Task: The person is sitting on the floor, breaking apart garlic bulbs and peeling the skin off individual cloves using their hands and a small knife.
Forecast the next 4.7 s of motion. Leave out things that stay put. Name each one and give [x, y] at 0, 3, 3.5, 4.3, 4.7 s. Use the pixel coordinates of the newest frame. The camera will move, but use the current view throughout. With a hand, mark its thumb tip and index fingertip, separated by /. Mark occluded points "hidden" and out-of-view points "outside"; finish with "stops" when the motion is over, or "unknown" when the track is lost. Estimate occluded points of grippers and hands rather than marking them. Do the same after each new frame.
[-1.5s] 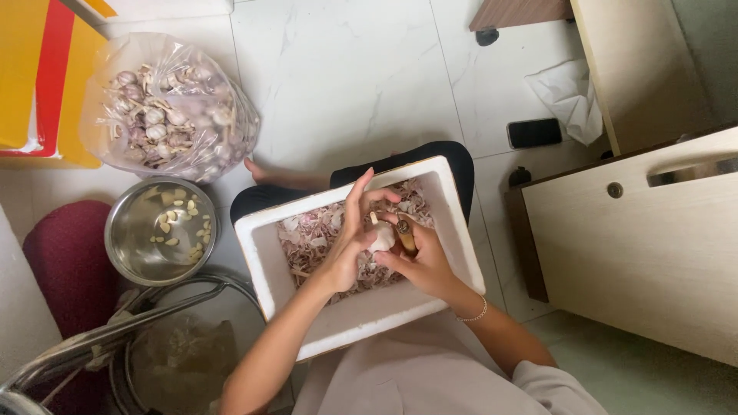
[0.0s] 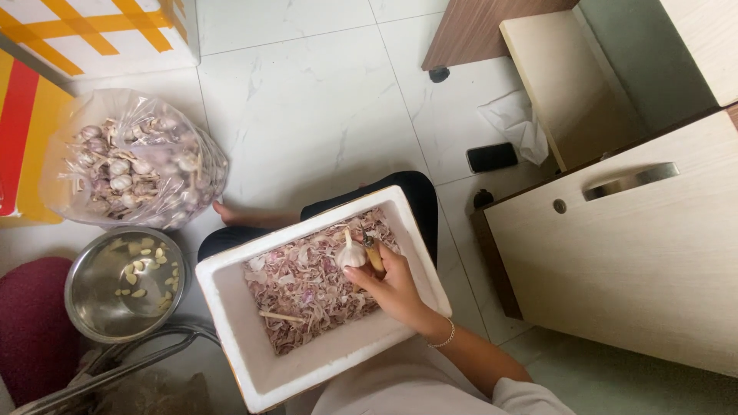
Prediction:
right hand: [358, 274]/[360, 257] [350, 269]/[381, 272] [356, 266]/[377, 274] [345, 283]/[357, 245] [353, 272]/[365, 227]

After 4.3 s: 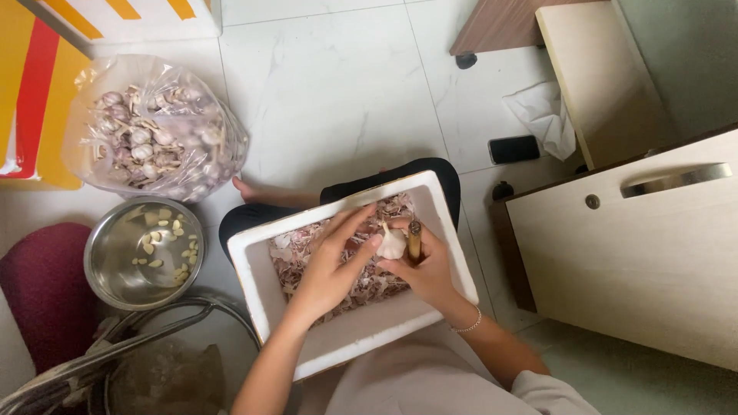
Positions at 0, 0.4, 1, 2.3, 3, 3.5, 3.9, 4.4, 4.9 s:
garlic bulb with stem: [391, 244] [375, 225] [359, 224] [383, 248] [376, 250] [378, 243] [359, 243] stops
small wooden-handled knife: [414, 240] [416, 243] [408, 238] [417, 262] [411, 255] [419, 238] [411, 250] [391, 259] [390, 261]
left hand: [379, 238]/[376, 203] [378, 240]/[386, 211] [349, 233]/[365, 202] [374, 258]/[378, 213] [374, 255]/[380, 231] [392, 262]/[385, 216] [371, 263]/[357, 216] [378, 264]/[359, 227] [375, 261]/[355, 225]
right hand: [376, 260]/[390, 223] [390, 249]/[404, 204] [417, 246]/[396, 228] [375, 261]/[393, 235] [377, 263]/[381, 234] [389, 245]/[400, 242] [412, 255]/[405, 232] [398, 266]/[385, 245] [401, 262]/[382, 247]

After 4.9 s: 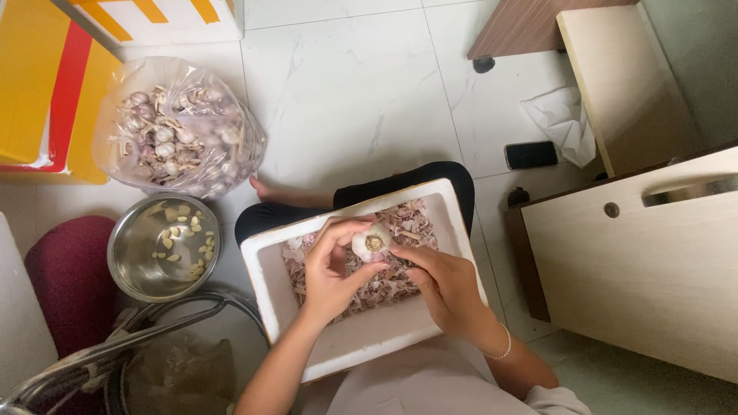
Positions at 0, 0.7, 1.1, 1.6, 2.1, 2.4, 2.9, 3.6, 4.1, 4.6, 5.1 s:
small wooden-handled knife: [402, 264] [399, 258] [400, 253] [415, 250] [398, 252] [393, 249] [405, 245] [403, 257] [405, 251] stops
left hand: [388, 263]/[369, 227] [385, 260]/[367, 226] [382, 255]/[364, 220] [382, 254]/[365, 218] [378, 251]/[363, 215] [376, 250]/[361, 215] [377, 253]/[361, 221] [383, 262]/[374, 220] [382, 253]/[376, 215] stops
right hand: [414, 266]/[394, 249] [409, 260]/[393, 244] [405, 254]/[388, 239] [411, 252]/[396, 234] [400, 253]/[379, 234] [398, 251]/[378, 234] [406, 253]/[390, 237] [405, 262]/[386, 243] [403, 254]/[387, 241] [403, 248]/[387, 233] [406, 250]/[392, 235]

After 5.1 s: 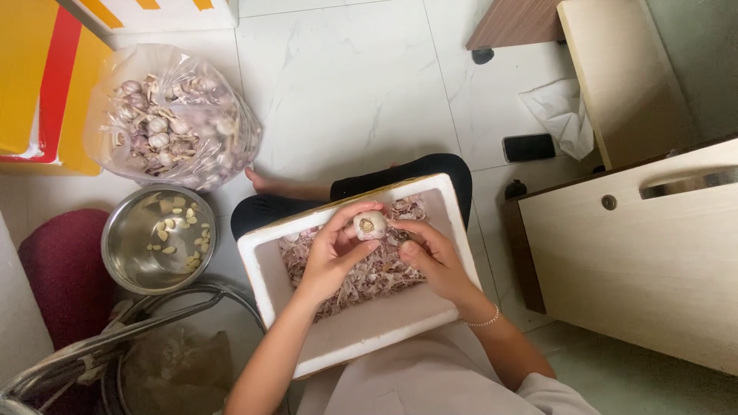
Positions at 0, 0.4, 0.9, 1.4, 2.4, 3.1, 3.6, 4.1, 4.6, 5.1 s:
small wooden-handled knife: [407, 239] [409, 257] [421, 253] [398, 241] [394, 244] [394, 241] [398, 237] [412, 233] [406, 237] [403, 237]
left hand: [379, 245]/[374, 204] [372, 239]/[360, 199] [384, 253]/[375, 219] [382, 243]/[379, 218] [380, 243]/[374, 217] [382, 242]/[377, 212] [384, 246]/[379, 214] [380, 239]/[369, 201] [372, 238]/[369, 201] [391, 253]/[382, 216]
right hand: [405, 243]/[391, 228] [404, 260]/[387, 251] [389, 269]/[396, 249] [403, 246]/[388, 230] [402, 247]/[384, 233] [406, 242]/[385, 229] [410, 240]/[392, 227] [413, 233]/[397, 220] [407, 241]/[398, 218] [409, 242]/[393, 224]

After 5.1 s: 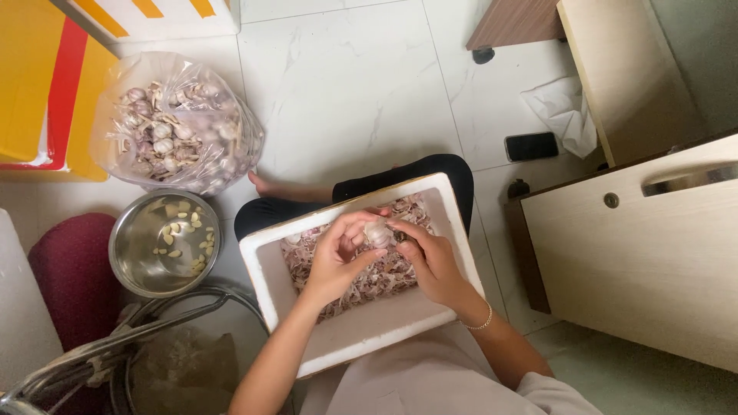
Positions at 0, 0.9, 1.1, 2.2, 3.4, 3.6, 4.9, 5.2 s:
garlic bulb with stem: [378, 233] [380, 231] [377, 231] [341, 214] [341, 219] [340, 220] [347, 229] [349, 228]
small wooden-handled knife: [401, 237] [408, 240] [410, 234] [393, 244] [397, 250] [395, 252] [386, 258] [385, 258]
left hand: [390, 253]/[380, 216] [390, 251]/[379, 218] [390, 251]/[374, 216] [340, 232]/[337, 194] [351, 229]/[350, 185] [349, 229]/[347, 187] [360, 239]/[359, 194] [363, 239]/[362, 194]
right hand: [408, 242]/[392, 225] [408, 235]/[391, 221] [415, 232]/[398, 216] [388, 253]/[383, 234] [396, 255]/[385, 235] [398, 258]/[385, 241] [398, 259]/[372, 252] [396, 259]/[372, 252]

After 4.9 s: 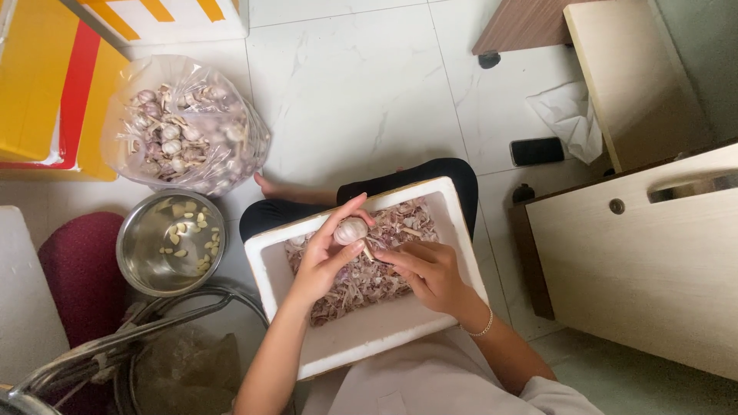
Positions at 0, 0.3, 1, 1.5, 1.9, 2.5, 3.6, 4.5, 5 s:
left hand: [363, 241]/[362, 196] [366, 241]/[366, 197] [366, 239]/[361, 195] [366, 237]/[363, 194] [368, 240]/[369, 197] [371, 241]/[373, 200] [367, 237]/[368, 205] stops
right hand: [400, 262]/[375, 255] [399, 261]/[375, 255] [402, 259]/[378, 250] [402, 257]/[377, 248] [402, 255]/[376, 250] [407, 252]/[381, 246] [404, 253]/[386, 243] [402, 255]/[385, 243] [401, 254]/[379, 242]

